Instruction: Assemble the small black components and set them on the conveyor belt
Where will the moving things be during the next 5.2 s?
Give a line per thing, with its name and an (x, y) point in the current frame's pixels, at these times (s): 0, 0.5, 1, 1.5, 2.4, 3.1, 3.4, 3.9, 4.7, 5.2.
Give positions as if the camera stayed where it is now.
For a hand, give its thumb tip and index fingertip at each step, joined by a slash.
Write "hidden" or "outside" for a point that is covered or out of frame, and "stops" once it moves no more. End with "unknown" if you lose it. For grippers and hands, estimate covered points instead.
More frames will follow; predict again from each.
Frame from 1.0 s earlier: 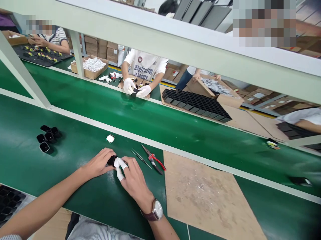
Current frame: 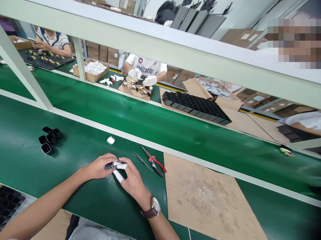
black plastic housing: (109, 166) (110, 165) (112, 165) (115, 167) (117, 169) (115, 167) stops
metal tweezers: (142, 161) (142, 161) (133, 163) (129, 169) (128, 169) (129, 168) (129, 167) (130, 165) (130, 166) (130, 169)
left hand: (115, 168)/(121, 163) (116, 169)/(119, 165) (118, 170)/(121, 162) (117, 177)/(121, 161) (121, 178)/(122, 165) (120, 175)/(122, 165) stops
right hand: (117, 170)/(116, 163) (119, 170)/(115, 163) (140, 167)/(135, 162) (139, 180)/(134, 183) (140, 182)/(134, 183) (138, 175)/(133, 177) (136, 170)/(131, 170) (137, 167)/(132, 168) (133, 167)/(125, 167) (138, 173)/(135, 178)

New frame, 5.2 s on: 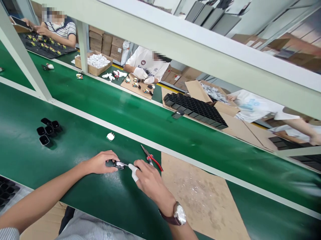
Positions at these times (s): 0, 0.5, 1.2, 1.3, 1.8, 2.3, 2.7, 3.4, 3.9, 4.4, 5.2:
black plastic housing: (114, 164) (113, 165) (114, 164) (114, 164) (121, 166) (128, 160) (117, 121) (173, 145) stops
white-capped circuit module: (120, 165) (120, 165) (120, 165) (120, 164) (125, 165) (131, 159) (119, 120) (175, 144) stops
metal tweezers: (129, 166) (129, 165) (129, 166) (129, 164) (131, 160) (131, 159) (136, 152) (137, 155) (142, 162) stops
black plastic housing: (56, 125) (56, 125) (56, 125) (56, 125) (56, 125) (56, 125) (56, 125) (56, 125) (66, 127) (76, 129) (103, 158)
white-capped circuit module: (110, 137) (110, 137) (110, 137) (110, 137) (110, 137) (110, 137) (110, 137) (110, 137) (110, 137) (116, 147) (120, 159)
white-capped circuit module: (20, 73) (20, 73) (20, 73) (20, 73) (20, 73) (20, 73) (20, 73) (20, 73) (20, 73) (20, 73) (101, 108)
left hand: (117, 169)/(120, 163) (117, 170)/(119, 164) (117, 170)/(119, 164) (117, 169)/(119, 164) (117, 169)/(123, 165) (117, 159)/(117, 158) (113, 122)/(111, 122) unknown
right hand: (137, 170)/(134, 175) (136, 169)/(133, 172) (133, 167)/(128, 168) (136, 166)/(130, 163) (130, 167)/(127, 159) (135, 164)/(133, 156) (144, 163)/(137, 157) (136, 164)/(131, 157) (121, 154)/(120, 145) (112, 149)/(114, 146) (120, 161)/(120, 153)

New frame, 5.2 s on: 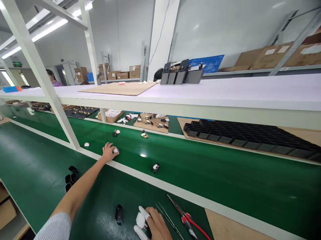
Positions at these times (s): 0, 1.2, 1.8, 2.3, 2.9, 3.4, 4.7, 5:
metal tweezers: (170, 221) (170, 221) (170, 221) (170, 221) (170, 221) (170, 221) (170, 221) (162, 222)
black plastic housing: (119, 214) (119, 214) (128, 218) (132, 221) (130, 224) (130, 224) (128, 225) (133, 225)
white-capped circuit module: (141, 219) (140, 221) outside (140, 232) (135, 226) (134, 226) (135, 224) (137, 224)
white-capped circuit module: (116, 151) (117, 193) stops
left hand: (117, 152)/(116, 148) (117, 224)/(123, 202) (131, 232)/(136, 203) (130, 231)/(135, 204) (129, 231)/(135, 204) (130, 232)/(136, 207) (130, 232)/(138, 215) (132, 232)/(138, 234)
right hand: (141, 223)/(139, 208) (141, 230)/(141, 212) outside/(140, 227) outside/(139, 221) (140, 239)/(135, 212) (144, 239)/(132, 214) (147, 232)/(142, 212) (166, 233)/(158, 218)

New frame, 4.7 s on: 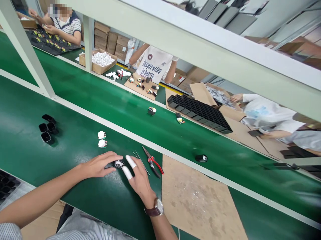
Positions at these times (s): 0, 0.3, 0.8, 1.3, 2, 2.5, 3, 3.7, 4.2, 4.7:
metal tweezers: (141, 162) (136, 160) (127, 166) (126, 166) (129, 166) (136, 161) (145, 166) stops
black plastic housing: (113, 164) (117, 164) (115, 163) (114, 163) (122, 165) (121, 165) (124, 158) (110, 109) (117, 115) (117, 115)
white-capped circuit module: (118, 163) (121, 163) (119, 164) (119, 163) (125, 165) (125, 165) (129, 158) (113, 108) (119, 115) (119, 115)
white-capped circuit module: (102, 143) (102, 143) (102, 143) (102, 143) (102, 143) (102, 143) (102, 143) (102, 143) (102, 143) (111, 157)
black plastic housing: (46, 137) (46, 137) (46, 137) (46, 137) (46, 137) (46, 137) (46, 137) (46, 137) (46, 137) (65, 143)
left hand: (113, 168)/(122, 158) (116, 168)/(121, 168) (115, 168)/(119, 157) (116, 168)/(119, 160) (116, 168)/(122, 166) (116, 168)/(120, 161) (117, 152)/(116, 152) (108, 109)/(104, 109) (52, 129)/(46, 123) (68, 150)/(65, 147)
right hand: (128, 167)/(127, 156) (140, 166)/(136, 159) (134, 173)/(128, 171) (136, 173)/(128, 174) (134, 173)/(129, 173) (138, 165)/(136, 159) (130, 164)/(125, 157) (136, 162)/(132, 155) (117, 157)/(114, 148) (111, 163)/(111, 158)

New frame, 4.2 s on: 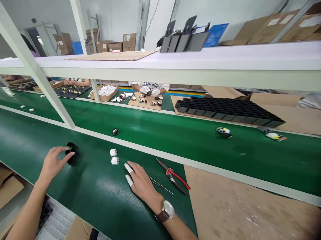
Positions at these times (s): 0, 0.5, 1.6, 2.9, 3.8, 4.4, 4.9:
metal tweezers: (160, 186) (160, 186) (160, 186) (160, 186) (160, 186) (160, 186) (140, 179)
white-capped circuit module: (115, 161) (125, 174) (133, 175) (127, 174) stops
black plastic housing: (71, 160) (83, 163) (119, 171) (122, 173) stops
left hand: (74, 153)/(70, 149) (85, 169)/(84, 167) (122, 174)/(124, 168) (124, 178)/(127, 160) (125, 182)/(128, 161) (122, 179)/(128, 162) (126, 180)/(129, 164)
right hand: (130, 174)/(125, 164) (124, 180)/(125, 175) (138, 181)/(132, 170) (132, 180)/(127, 172) (130, 181)/(126, 173) (145, 179)/(144, 170) (147, 185)/(141, 180)

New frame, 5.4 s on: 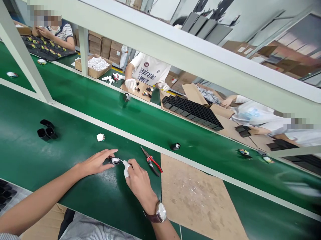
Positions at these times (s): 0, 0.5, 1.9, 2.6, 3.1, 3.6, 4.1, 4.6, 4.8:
metal tweezers: (124, 163) (121, 162) (133, 161) (146, 173) (146, 173) (146, 173) (140, 152) (145, 161) (145, 161)
white-capped circuit module: (115, 161) (114, 160) (119, 163) (122, 161) (126, 153) (135, 145) (142, 121) (144, 117) (144, 117)
black plastic housing: (111, 161) (110, 160) (117, 163) (117, 163) (122, 154) (130, 146) (140, 122) (144, 120) (144, 120)
white-capped circuit module: (2, 75) (2, 75) (2, 75) (2, 75) (2, 75) (2, 75) (2, 75) (105, 110) (103, 110)
left hand: (112, 165)/(118, 151) (112, 165)/(118, 150) (113, 165)/(120, 162) (114, 165)/(117, 157) (113, 153)/(113, 150) (107, 143)/(107, 143) (115, 122)/(114, 120) (99, 113)/(98, 104) (99, 112)/(95, 107)
right hand: (132, 171)/(126, 171) (126, 165)/(122, 167) (138, 165)/(132, 161) (123, 166)/(120, 159) (126, 162)/(125, 153) (132, 165)/(127, 156) (146, 163)/(139, 156) (135, 164)/(128, 159) (135, 165)/(127, 159)

